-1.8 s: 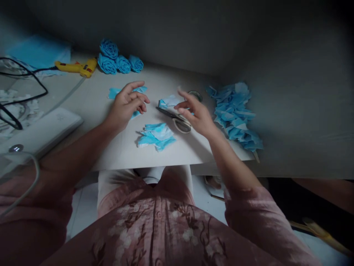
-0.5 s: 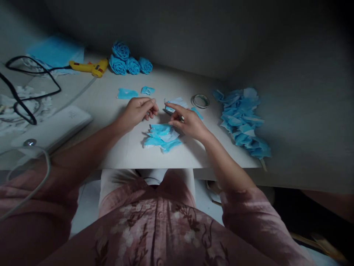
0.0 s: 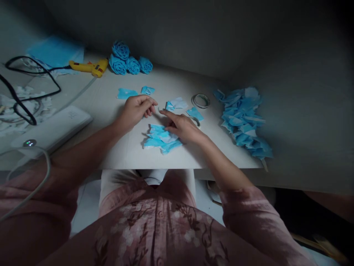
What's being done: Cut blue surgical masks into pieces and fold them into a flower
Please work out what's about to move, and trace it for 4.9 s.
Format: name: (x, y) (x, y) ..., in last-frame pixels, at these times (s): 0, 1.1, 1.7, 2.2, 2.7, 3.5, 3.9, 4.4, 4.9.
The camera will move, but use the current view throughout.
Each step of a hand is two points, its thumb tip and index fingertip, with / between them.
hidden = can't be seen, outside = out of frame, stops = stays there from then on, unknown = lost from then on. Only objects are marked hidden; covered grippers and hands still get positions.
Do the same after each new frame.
creased blue mask piece: (160, 132) (155, 102) (157, 107) (153, 100) (154, 103) (152, 103) (152, 104) (153, 105) (152, 98)
left hand: (155, 100)/(157, 106) (160, 103)/(157, 105) (162, 109)/(158, 111) (159, 105)/(154, 106) (159, 106)/(153, 109) (158, 108)/(152, 110) (158, 108)/(150, 112) (159, 109)/(152, 111) (158, 102)/(151, 108)
right hand: (167, 128)/(159, 111) (165, 100)/(164, 83) (165, 100)/(165, 84) (164, 104)/(161, 102) (163, 105)/(160, 103) (160, 107)/(158, 106) (161, 107)/(157, 108) (164, 105)/(161, 110) (175, 90)/(168, 98)

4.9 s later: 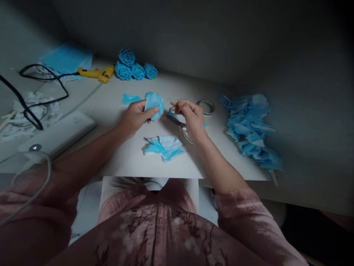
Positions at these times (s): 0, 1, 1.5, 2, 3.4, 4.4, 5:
creased blue mask piece: (155, 106) (164, 101) (161, 100) (164, 103) (162, 103) (156, 99) (161, 104)
right hand: (178, 98)/(171, 105) (167, 107)/(177, 83) (167, 107)/(171, 88) (162, 112)/(168, 90) (162, 111)/(171, 87) (166, 114)/(171, 86) (168, 106)/(175, 85)

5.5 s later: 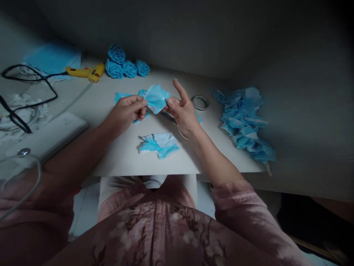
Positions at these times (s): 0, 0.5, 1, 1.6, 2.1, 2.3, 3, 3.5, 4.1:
creased blue mask piece: (157, 98) (150, 117) stops
left hand: (150, 102)/(143, 109) (145, 104)/(143, 109) (153, 109)/(152, 113) (150, 104)/(150, 110) (151, 106)/(150, 108) (150, 101)/(149, 106) (153, 102)/(164, 112) (154, 104)/(161, 112) (156, 105)/(157, 112)
right hand: (168, 98)/(172, 80) (168, 95)/(168, 101) (155, 109)/(158, 114) (157, 104)/(156, 110) (154, 109)/(151, 115) (158, 105)/(154, 107) (159, 102)/(162, 108) (178, 88)/(172, 107) (160, 103)/(158, 92)

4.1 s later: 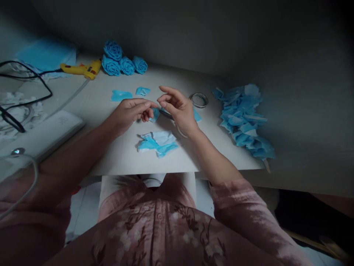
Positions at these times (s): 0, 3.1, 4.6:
white-backed mask square: hidden (156, 119) (166, 102)
blue mask square with white back: hidden (158, 122) (165, 108)
left hand: (154, 102)/(156, 110) (83, 83)/(85, 65) (99, 67)/(91, 51)
right hand: (159, 101)/(157, 89) (160, 110)/(163, 115) (171, 101)/(171, 89)

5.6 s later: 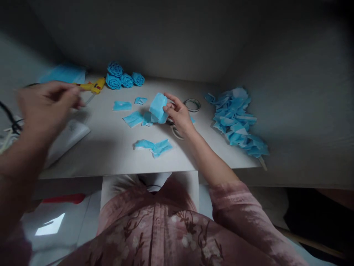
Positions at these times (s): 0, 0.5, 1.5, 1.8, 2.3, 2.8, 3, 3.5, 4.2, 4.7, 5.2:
white-backed mask square: (159, 107) (156, 108) (147, 106) (144, 104) (145, 104) (148, 104) (143, 106) (141, 110) (145, 111) (153, 112) (159, 115)
blue mask square with white back: (158, 112) (159, 121) (159, 112) (162, 111) (159, 110) (155, 118) (152, 121) (150, 120) (154, 137) stops
left hand: (80, 94)/(85, 93) (157, 111)/(157, 101) (148, 109)/(150, 104) (144, 107)/(145, 103) (143, 105)/(143, 97) (144, 102)/(147, 98) (149, 107)/(149, 99) (143, 108)/(141, 96) (145, 107)/(142, 95) (152, 113)/(147, 96) (153, 115)/(151, 98)
right hand: (163, 104)/(163, 95) (162, 105)/(160, 93) (162, 107)/(163, 96) (170, 101)/(171, 91) (169, 102)/(162, 94) (157, 112)/(160, 100) (154, 116)/(158, 99) (156, 116)/(155, 99) (155, 130)/(153, 112) (158, 110)/(158, 99) (159, 108)/(161, 96)

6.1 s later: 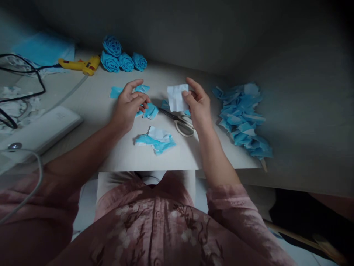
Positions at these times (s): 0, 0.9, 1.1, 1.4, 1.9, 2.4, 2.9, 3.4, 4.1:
blue mask square with white back: (159, 134) (159, 134) (157, 132) (167, 110) (158, 105) (162, 97) (167, 95) (160, 102) (163, 105)
left hand: (147, 97)/(144, 82) (151, 97)/(153, 97) (162, 105)/(163, 108) (152, 89)/(155, 90) (159, 102)/(155, 102) (161, 110)/(156, 88) (159, 107)/(157, 86) (152, 95)/(148, 82) (159, 99)/(154, 104)
right hand: (179, 92)/(181, 77) (161, 143)/(158, 138) (167, 133)/(163, 134) (172, 110)/(173, 113) (166, 94)/(161, 100) (164, 98)/(163, 93) (167, 98)/(166, 93) (170, 95)/(160, 100) (168, 96)/(166, 103)

